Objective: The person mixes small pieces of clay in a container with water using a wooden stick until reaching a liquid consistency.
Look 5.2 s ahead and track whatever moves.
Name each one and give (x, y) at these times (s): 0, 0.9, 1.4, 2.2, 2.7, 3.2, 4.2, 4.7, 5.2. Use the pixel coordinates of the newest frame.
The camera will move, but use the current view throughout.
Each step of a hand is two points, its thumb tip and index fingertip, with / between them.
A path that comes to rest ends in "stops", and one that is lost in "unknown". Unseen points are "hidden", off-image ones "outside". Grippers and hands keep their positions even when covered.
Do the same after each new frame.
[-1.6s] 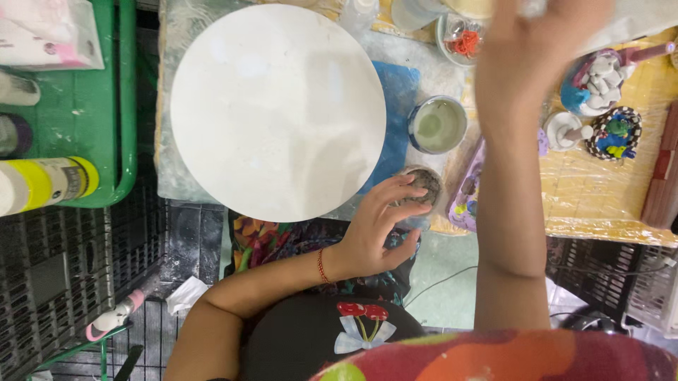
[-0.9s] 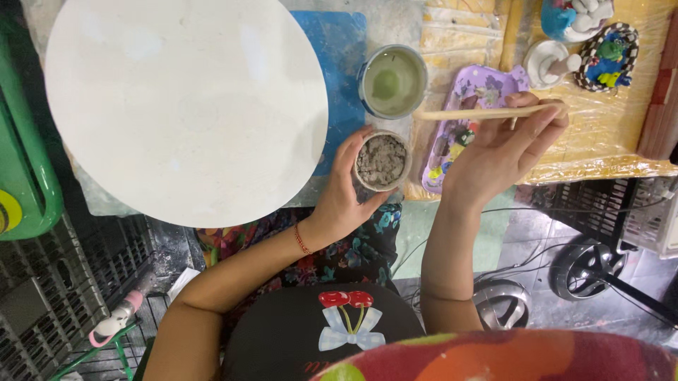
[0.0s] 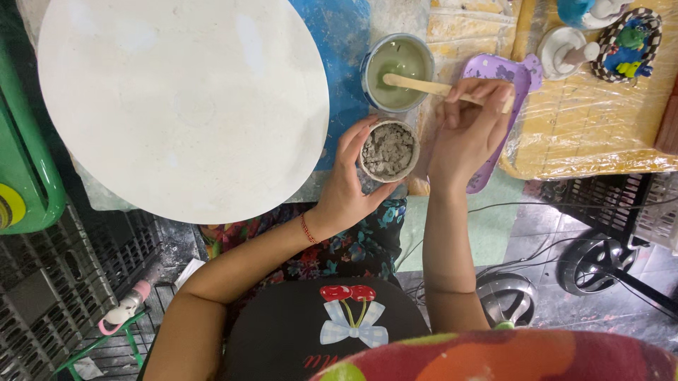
flat wooden stick: (445, 90) (439, 162) (484, 113) (436, 43) (475, 71) (480, 116) (455, 65) (462, 126) (473, 213)
blue-rimmed water bowl: (398, 73) (398, 73) (398, 73) (398, 73) (426, 99) (432, 128) (414, 74) (409, 72) (409, 72)
right hand: (511, 94)/(483, 100) (443, 162)/(431, 153) (480, 143)/(492, 136) (432, 60)/(429, 40) (464, 87)/(455, 65) (471, 120)/(470, 96) (447, 74)/(451, 55) (478, 140)/(484, 142) (577, 196)/(515, 202)

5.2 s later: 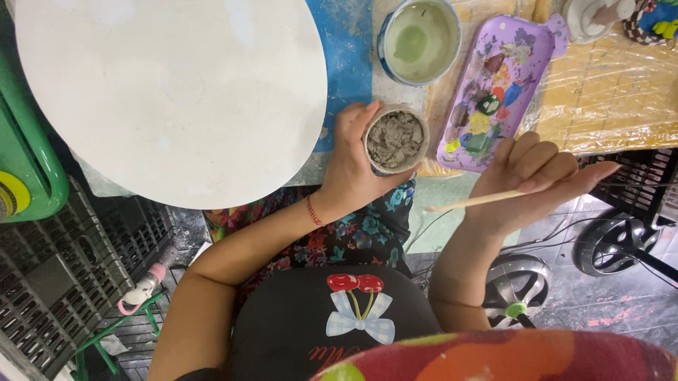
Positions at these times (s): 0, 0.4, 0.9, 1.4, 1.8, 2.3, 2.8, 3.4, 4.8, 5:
flat wooden stick: (487, 198) (431, 162) (406, 139) (400, 135) (403, 133) (410, 142) (417, 150) (400, 141) (391, 124) (396, 127)
left hand: (414, 167)/(371, 103) (412, 169)/(383, 103) (409, 169)/(384, 107) (413, 169)/(386, 104) (413, 168)/(385, 103) (412, 169)/(382, 104) (412, 171)/(379, 109) (417, 171)/(385, 122) (415, 174)/(394, 102) (415, 169)/(396, 102)
right hand: (608, 181)/(535, 186) (592, 173)/(525, 190) (504, 143)/(460, 168) (469, 136)/(442, 157) (480, 137)/(447, 162) (644, 240)/(548, 234) (559, 173)/(501, 177) (488, 141)/(449, 152) (448, 157)/(427, 166) (476, 139)/(448, 163)

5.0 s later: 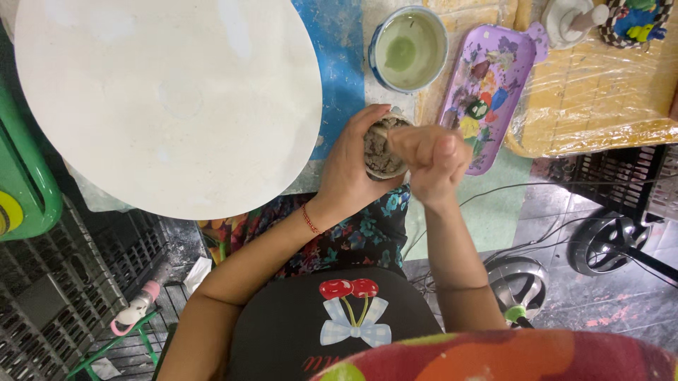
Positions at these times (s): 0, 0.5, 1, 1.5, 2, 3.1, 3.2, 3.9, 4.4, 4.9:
small cup of gray clay: (383, 149) (392, 147) (392, 147) (391, 142) (390, 144) (390, 151) (390, 150) (392, 147) (391, 147) (398, 148)
flat wooden stick: (382, 132) (386, 144) (385, 160) (383, 144) (412, 155) (405, 133) (403, 139) (392, 144) (395, 154) (399, 160)
right hand: (457, 140)/(434, 165) (454, 174)/(432, 195) (394, 230)/(393, 230) (409, 194)/(402, 198) (405, 241)/(397, 216) (515, 131)/(477, 166) (488, 160)/(458, 189) (408, 202)/(405, 211) (462, 172)/(444, 195) (447, 218)/(432, 220)

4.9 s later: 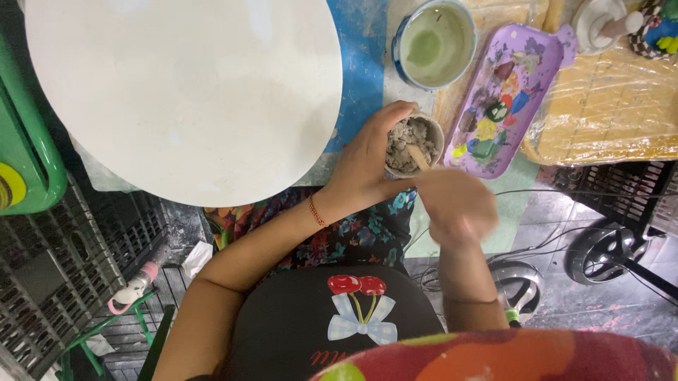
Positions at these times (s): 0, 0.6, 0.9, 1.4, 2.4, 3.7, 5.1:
small cup of gray clay: (413, 145) (408, 145) (403, 146) (405, 168) (415, 159) stops
flat wooden stick: (418, 158) (413, 166) (409, 163) (419, 180) (440, 178) (431, 150) (434, 185)
left hand: (419, 180)/(406, 109) (421, 179)/(403, 109) (400, 185)/(402, 108) (406, 200)/(408, 130) (424, 188)/(409, 125) (415, 191)/(423, 128) (421, 193)/(408, 132)
right hand: (466, 219)/(446, 221) (489, 197)/(465, 212) (492, 172)/(464, 194) (482, 187)/(486, 199) (467, 259)/(460, 259) (532, 153)/(497, 179) (464, 278)/(455, 272)

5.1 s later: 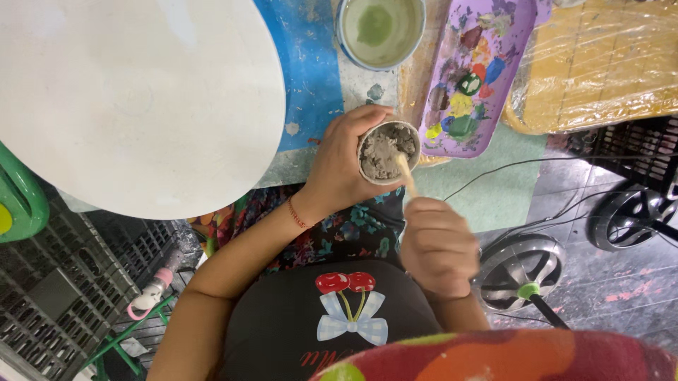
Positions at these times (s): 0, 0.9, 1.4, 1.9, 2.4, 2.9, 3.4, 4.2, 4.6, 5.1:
flat wooden stick: (407, 176) (381, 170) (406, 195) (409, 188) (412, 180) (408, 141) (401, 133) hidden hidden (403, 165)
left hand: (403, 181)/(378, 120) (394, 191)/(394, 121) (394, 192)/(395, 121) (394, 189)/(393, 119) (401, 182)/(389, 115) (396, 184)/(386, 116) (398, 183)/(389, 117) (397, 183)/(387, 115) (391, 185)/(391, 116) (402, 184)/(387, 118)
right hand: (439, 276)/(439, 265) (431, 205)/(420, 218) (497, 250)/(476, 262) (430, 209)/(417, 220) (445, 271)/(444, 263) (472, 187)/(451, 195) (502, 110)/(474, 146) (406, 146)/(410, 173) (417, 149)/(419, 178) (501, 221)/(487, 234)

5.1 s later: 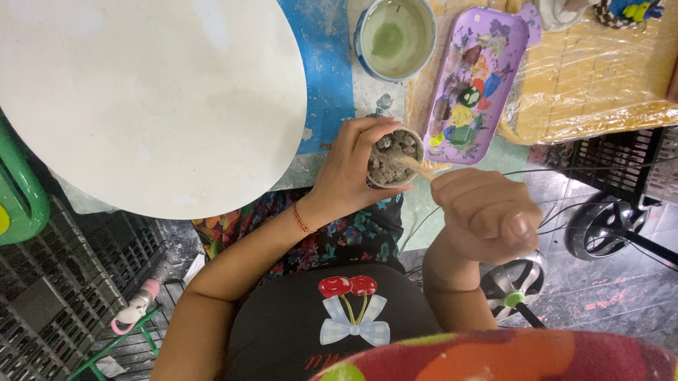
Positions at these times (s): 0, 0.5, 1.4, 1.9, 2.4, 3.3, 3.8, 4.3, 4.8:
flat wooden stick: (416, 166) (409, 166) (432, 184) (395, 160) (427, 161) (409, 131) (429, 141) (408, 173) (403, 175)
right hand: (512, 217)/(494, 232) (506, 198)/(457, 218) (548, 249)/(491, 249) (455, 188)/(429, 207) (470, 244)/(439, 239) (506, 111)/(478, 149) (544, 131)/(505, 163) (462, 204)/(447, 218) (448, 214)/(439, 225)

